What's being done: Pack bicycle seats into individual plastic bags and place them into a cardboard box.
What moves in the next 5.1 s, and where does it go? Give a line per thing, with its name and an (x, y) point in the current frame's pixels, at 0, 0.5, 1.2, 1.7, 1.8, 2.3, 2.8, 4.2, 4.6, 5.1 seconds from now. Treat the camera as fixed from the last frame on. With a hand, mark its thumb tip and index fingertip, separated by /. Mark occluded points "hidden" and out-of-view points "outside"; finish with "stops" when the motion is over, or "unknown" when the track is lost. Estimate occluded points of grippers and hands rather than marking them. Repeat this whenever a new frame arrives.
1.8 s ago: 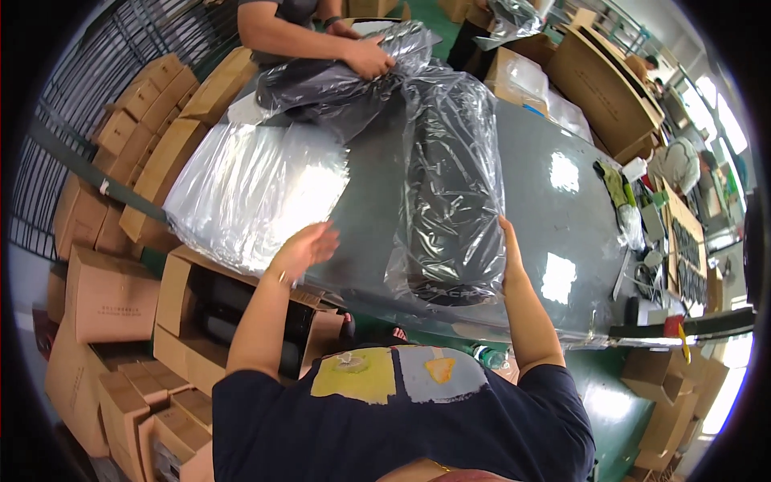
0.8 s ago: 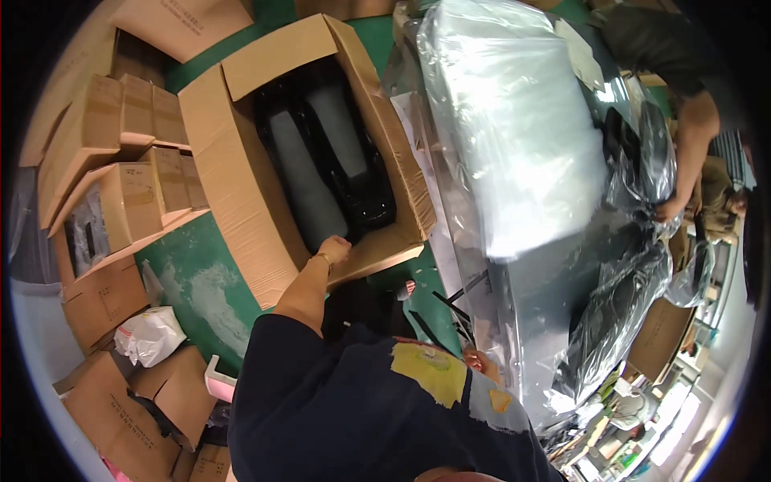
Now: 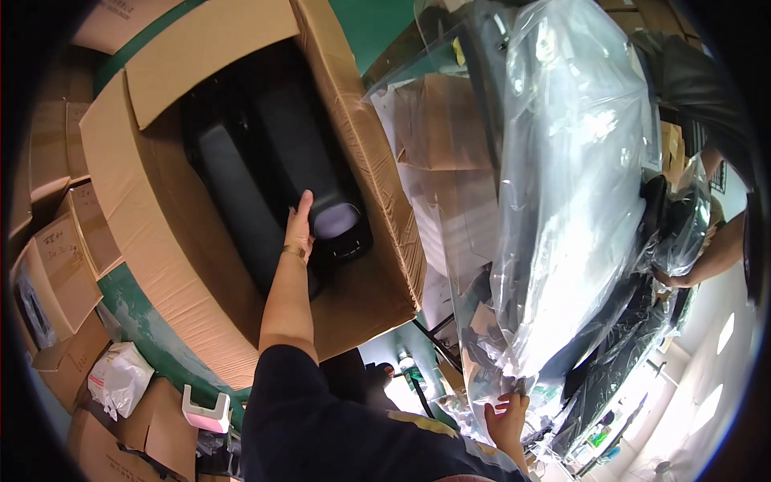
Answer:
black bicycle seat: (301, 157) (274, 200) (312, 421) outside outside (528, 451) (551, 454) (593, 425) (613, 355) (564, 462)
left hand: (304, 194)/(307, 202) (234, 178)/(264, 168) (285, 475)/(275, 472) outside outside outside/(382, 473) outside/(428, 478) outside/(439, 470) (396, 441)/(412, 433) unknown
right hand: (488, 408)/(503, 400) (476, 391)/(489, 380) (340, 406)/(329, 364) outside/(368, 473) outside (493, 481)/(504, 460) outside/(544, 448) (619, 406)/(626, 377) (593, 379)/(588, 344) (540, 427)/(546, 381)

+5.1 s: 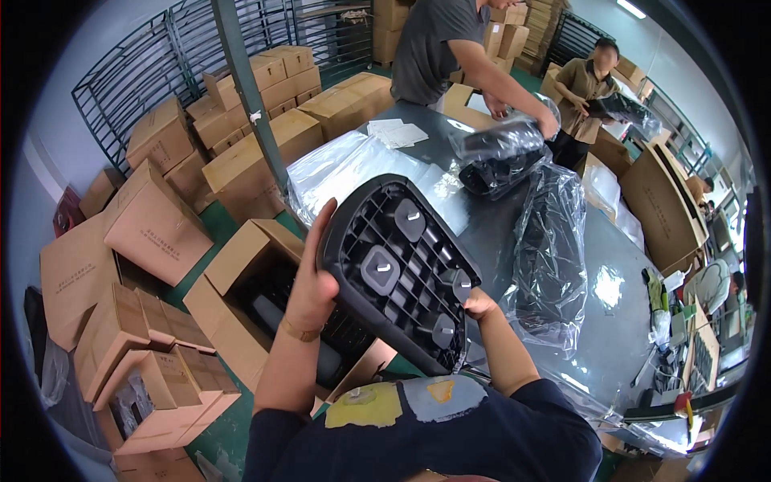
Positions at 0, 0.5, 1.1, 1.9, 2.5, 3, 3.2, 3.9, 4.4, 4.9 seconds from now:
black bicycle seat: (404, 275) (443, 333) (470, 348) (450, 305) (438, 261) stops
clear plastic bag: hidden hidden (378, 205) (375, 202) (349, 181) (355, 185) (350, 184) (369, 139) (411, 163) (430, 169)
left hand: (324, 282)/(338, 213) (371, 284)/(382, 273) (422, 252)/(420, 230) (403, 225)/(399, 230) (341, 190)/(343, 193) (353, 216)/(358, 216) (337, 212)/(336, 211) (359, 183)/(360, 185) (385, 217)/(380, 216) (418, 213)/(407, 214)
right hand: (463, 306)/(440, 281) (482, 345)/(477, 332) (505, 366)/(497, 369) (490, 325)/(482, 342) (472, 268)/(475, 278) (398, 219)/(405, 213) (401, 213)/(409, 211) (423, 161)/(428, 158) (432, 203)/(440, 207) (477, 187)/(483, 196)

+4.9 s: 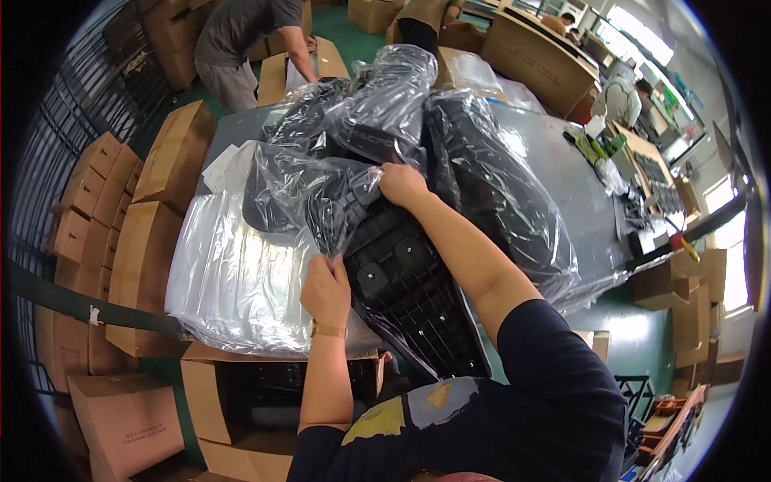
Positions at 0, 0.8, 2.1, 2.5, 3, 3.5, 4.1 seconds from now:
black bicycle seat: (398, 275) (398, 293) (278, 301) (305, 243) (300, 112) (307, 123) (307, 112)
clear plastic bag: (316, 193) (400, 286) (271, 292) (294, 224) (306, 84) (307, 99) (314, 100)
left hand: (340, 257)/(327, 264) (453, 396)/(443, 398) (326, 364)/(337, 316) (299, 309)/(284, 280) (254, 220)/(256, 193) (270, 390)/(269, 381) (342, 415)/(343, 412)
right hand: (379, 171)/(388, 175) (477, 353)/(473, 339) (464, 340)/(439, 304) (373, 352)/(375, 282) (318, 105)/(319, 103) (338, 124)/(342, 121) (329, 111)/(331, 104)

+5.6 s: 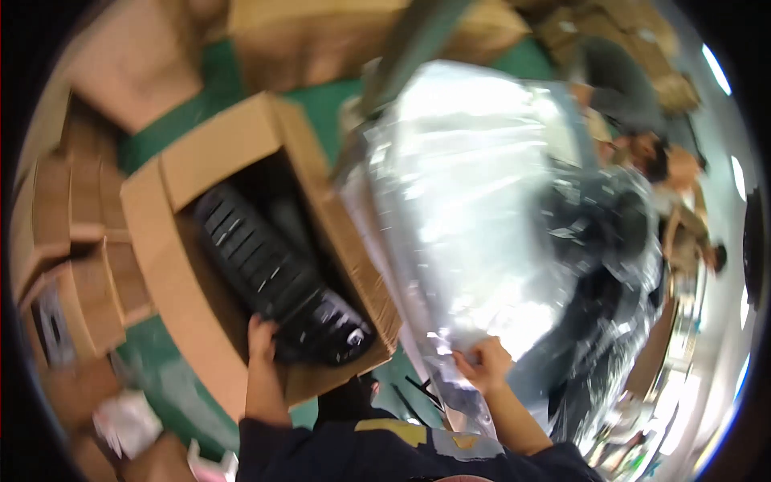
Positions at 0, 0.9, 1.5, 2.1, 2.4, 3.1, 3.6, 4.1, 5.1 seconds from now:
black bicycle seat: (279, 280) (553, 423) (540, 426) (544, 477) (550, 480) (521, 473) (517, 426) (537, 438) (497, 422)
left hand: (274, 327)/(267, 313) (393, 436)/(432, 407) (312, 384)/(327, 375) (370, 382)/(436, 361) (443, 406)/(507, 358) (467, 390)/(467, 367) (502, 386)/(502, 388) (471, 362)/(485, 369) (495, 289)/(484, 285)
right hand: (457, 352)/(474, 354) outside/(539, 451) (567, 460)/(579, 435) (577, 474)/(581, 465) (578, 472)/(581, 457) outside (472, 475)/(454, 470) outside/(560, 474) (511, 441)/(497, 430)

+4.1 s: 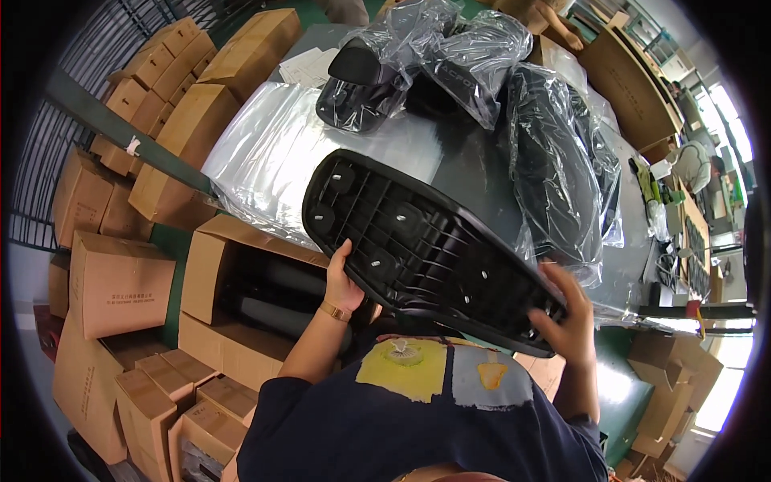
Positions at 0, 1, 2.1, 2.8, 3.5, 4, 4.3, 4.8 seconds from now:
black bicycle seat: (428, 251) (480, 267) (464, 258) (398, 238) (391, 218) stops
clear plastic bag: hidden (322, 168) (321, 168) (234, 150) (255, 163) (274, 178) (226, 159) (275, 148)
left hand: (348, 241)/(373, 236) (378, 181)/(374, 186) (370, 173)/(372, 175) (155, 180)/(165, 180) (291, 213)/(290, 210) (274, 264)/(269, 267) (199, 243)/(204, 239) (295, 195)/(296, 199)
right hand: (530, 317)/(540, 268) (520, 273)/(510, 272) (509, 269)/(495, 272) (442, 226)/(438, 231) (309, 207)/(286, 191) (315, 139)/(328, 133) (235, 114)/(251, 113) (342, 139)/(359, 139)

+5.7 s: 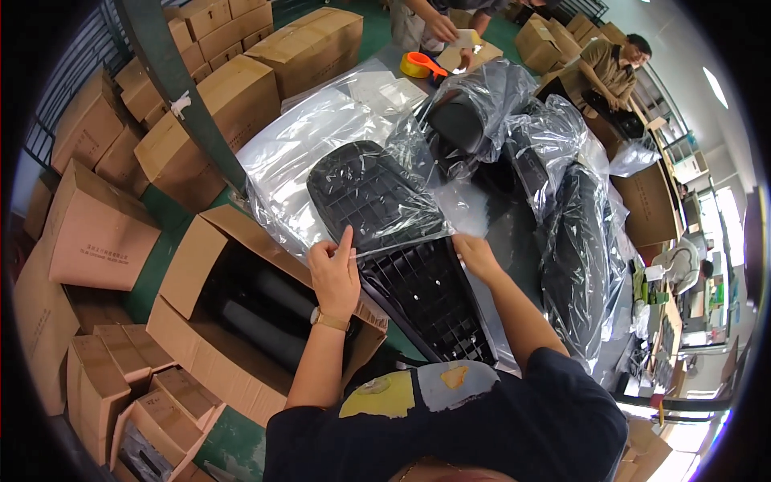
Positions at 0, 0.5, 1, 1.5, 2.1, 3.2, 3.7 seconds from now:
black bicycle seat: (401, 247) (392, 260) (394, 257) (537, 281) (568, 299) (534, 283) (550, 274)
clear plastic bag: (355, 181) (381, 171) (442, 248) (663, 342) (668, 364) (660, 308) (619, 320)
left hand: (350, 249)/(345, 226) (355, 229)/(357, 219) (495, 323)/(506, 315) (591, 402)/(604, 402) (630, 400)/(631, 396) (634, 338)/(635, 340) (573, 375)/(584, 376)
right hand: (455, 238)/(453, 244) (461, 364)/(455, 356) (463, 380)/(451, 358) (526, 410)/(531, 382) (548, 418)/(553, 394) (530, 406)/(540, 382) (544, 394)/(548, 366)

